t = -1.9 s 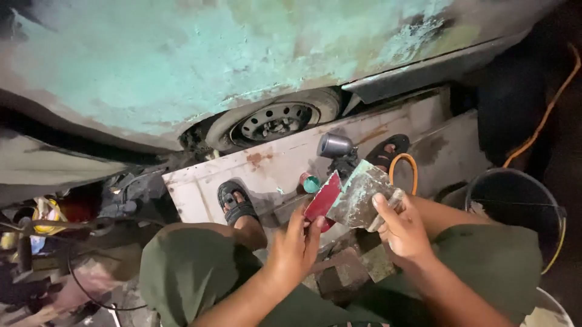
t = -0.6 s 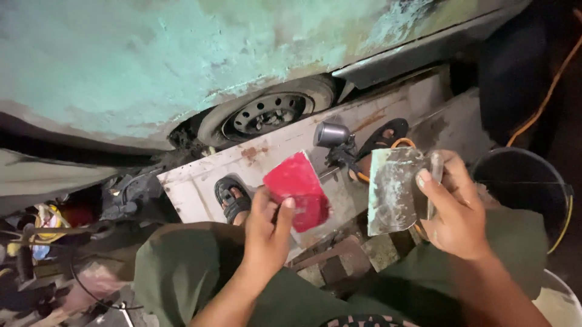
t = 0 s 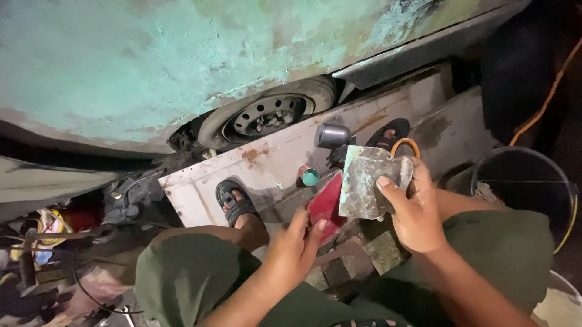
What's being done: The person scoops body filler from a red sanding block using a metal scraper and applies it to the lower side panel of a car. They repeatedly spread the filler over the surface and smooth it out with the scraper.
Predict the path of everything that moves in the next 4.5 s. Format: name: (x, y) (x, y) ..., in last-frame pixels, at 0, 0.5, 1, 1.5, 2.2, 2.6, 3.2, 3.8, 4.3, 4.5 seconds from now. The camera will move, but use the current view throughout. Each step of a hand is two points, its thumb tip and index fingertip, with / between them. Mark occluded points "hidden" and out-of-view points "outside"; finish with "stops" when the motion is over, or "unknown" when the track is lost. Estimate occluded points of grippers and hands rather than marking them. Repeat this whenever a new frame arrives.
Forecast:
red sanding block: (326, 207) (309, 212) (324, 228) (318, 232) (304, 210) (310, 212) (300, 207) (299, 209) (283, 194) (297, 195)
metal scraper: (374, 183) (405, 191) (377, 170) (366, 204) (388, 213) (361, 180) (338, 207) (349, 205) (377, 190) (361, 189)
left hand: (322, 226)/(313, 225) (305, 229)/(313, 222) (321, 250)/(321, 248) (312, 248)/(319, 245) (302, 213)/(298, 211) (301, 207)/(300, 192) (293, 194)/(294, 183) (282, 201)/(283, 189) (276, 203)/(278, 189) (288, 211)/(295, 194)
right hand: (386, 181)/(394, 165) (418, 182)/(413, 159) (383, 158)/(383, 136) (371, 200)/(366, 172) (395, 201)/(401, 192) (375, 188)/(386, 192) (372, 241)/(338, 217) (366, 230)/(351, 211) (391, 189)/(394, 191) (377, 198)/(380, 192)

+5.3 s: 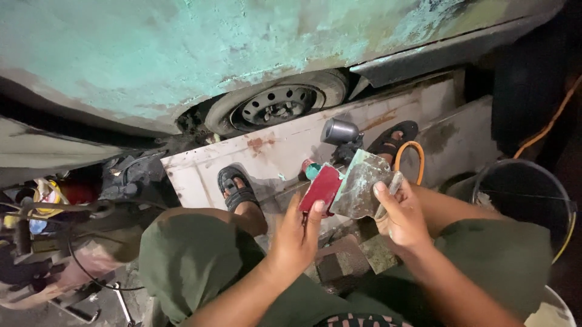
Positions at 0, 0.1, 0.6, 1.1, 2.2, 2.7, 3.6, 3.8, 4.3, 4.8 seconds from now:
red sanding block: (321, 191) (322, 191) (329, 200) (336, 203) (317, 218) (307, 210) (327, 205) (320, 204) (331, 220) (317, 216)
metal scraper: (366, 186) (364, 185) (363, 189) (366, 191) (357, 200) (364, 197) (362, 193) (375, 191) (359, 216) (350, 213)
left hand: (318, 208)/(322, 200) (322, 210)/(318, 201) (326, 214)/(325, 191) (329, 220)/(336, 194) (301, 197)/(311, 189) (285, 195)/(297, 195) (321, 225)/(325, 200) (297, 231)/(307, 206) (318, 204)/(328, 185) (304, 203)/(310, 190)
right hand: (380, 185)/(381, 174) (379, 184)/(376, 178) (376, 184)/(385, 198) (379, 184)/(374, 189) (370, 213)/(371, 204) (378, 208)/(375, 195) (377, 184)/(376, 191) (394, 191)/(383, 188) (374, 240)/(375, 223) (373, 243)/(361, 224)

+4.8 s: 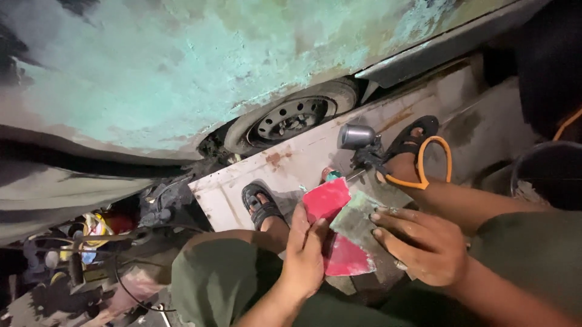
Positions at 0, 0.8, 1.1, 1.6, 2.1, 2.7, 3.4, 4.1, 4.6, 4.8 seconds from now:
red sanding block: (335, 227) (330, 217) (335, 204) (350, 208) (350, 214) (340, 228) (330, 221) (323, 209) (350, 196) (354, 199)
metal scraper: (366, 223) (385, 198) (404, 200) (388, 191) (398, 191) (365, 235) (366, 241) (381, 203) (391, 190) (389, 188)
left hand: (320, 216)/(326, 202) (312, 219)/(315, 212) (325, 224)/(324, 216) (355, 236)/(342, 213) (333, 239)/(337, 212) (328, 217)/(338, 198) (321, 224)/(327, 206) (302, 210)/(298, 192) (350, 224)/(336, 201) (354, 224)/(343, 203)
right hand: (391, 252)/(377, 233) (397, 211)/(412, 227) (418, 196)/(413, 201) (402, 185)/(398, 187) (421, 190)/(403, 190) (385, 256)/(377, 239) (380, 255)/(372, 248) (395, 217)/(391, 210) (407, 193)/(408, 197) (404, 215)/(404, 190)

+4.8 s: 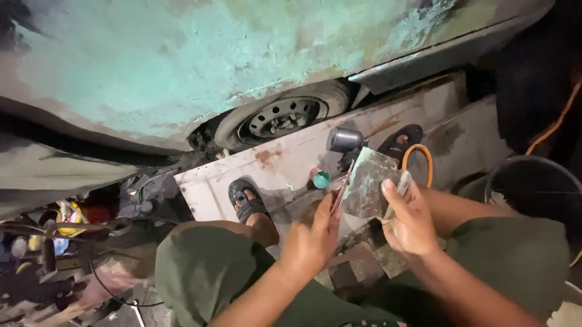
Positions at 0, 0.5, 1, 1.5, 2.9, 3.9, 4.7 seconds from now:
red sanding block: (341, 193) (332, 205) (323, 211) (289, 195) (329, 208) (326, 195) (283, 166)
metal scraper: (374, 185) (409, 182) (350, 215) (380, 196) (356, 206) (365, 189) (337, 159)
left hand: (340, 218)/(331, 196) (324, 217)/(319, 213) (311, 200)/(318, 179) (279, 203)/(279, 205) (315, 197)/(326, 187) (326, 216)/(316, 192) (277, 158)/(277, 141)
right hand: (386, 212)/(388, 187) (427, 188)/(435, 203) (362, 225)/(363, 220) (391, 207)/(408, 222) (371, 221)/(371, 208) (381, 207)/(377, 188) (351, 163)/(350, 159)

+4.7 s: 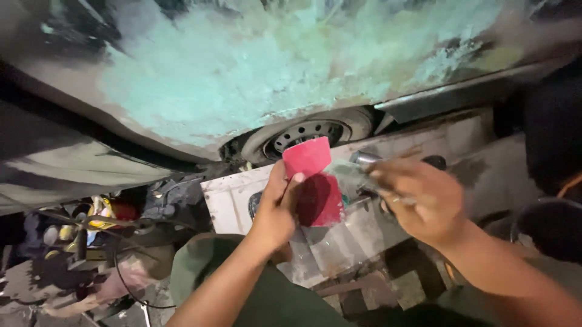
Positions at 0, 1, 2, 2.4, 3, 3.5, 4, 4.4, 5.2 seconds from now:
red sanding block: (313, 182) (353, 179) (316, 245) (356, 242) (332, 213) (342, 245) (308, 216) (348, 220) (300, 160)
metal scraper: (364, 180) (380, 168) (372, 239) (386, 198) (389, 224) (366, 241) (389, 222) (379, 203) (399, 143)
left hand: (309, 174)/(309, 158) (331, 188)/(354, 178) (297, 228)/(309, 214) (359, 256)/(361, 246) (287, 221)/(334, 210) (326, 232)/(338, 217) (298, 232)/(294, 208) (311, 234)/(356, 223) (290, 163)/(278, 159)
right hand: (376, 185)/(375, 181) (393, 167)/(397, 162) (390, 253)/(395, 245) (401, 209)/(397, 195) (401, 223)/(386, 211) (383, 264)/(378, 256) (404, 222)/(408, 234) (390, 220)/(386, 208) (416, 157)/(420, 159)

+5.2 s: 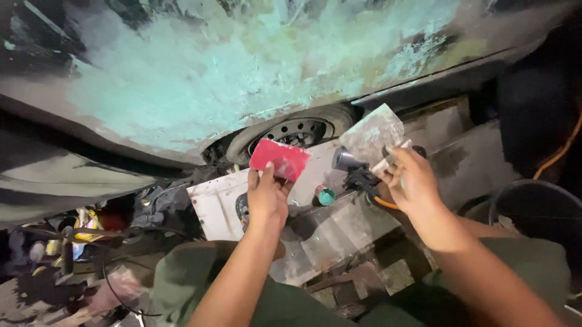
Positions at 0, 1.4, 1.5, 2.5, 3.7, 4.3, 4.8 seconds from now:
red sanding block: (279, 160) (295, 123) (298, 124) (301, 128) (296, 131) (298, 130) (295, 124)
metal scraper: (374, 137) (399, 19) (402, 44) (412, 33) (389, 50) (385, 68) (369, 38)
left hand: (269, 163)/(258, 160) (289, 126)/(283, 127) (291, 127)/(286, 127) (295, 129)/(290, 128) (289, 133)/(284, 132) (292, 132)/(286, 131) (288, 128)/(284, 126)
right hand: (390, 149)/(394, 152) (405, 31)/(407, 35) (411, 48)/(414, 50) (425, 40)/(421, 42) (397, 63)/(401, 61) (397, 76)/(393, 62) (364, 72)/(350, 55)

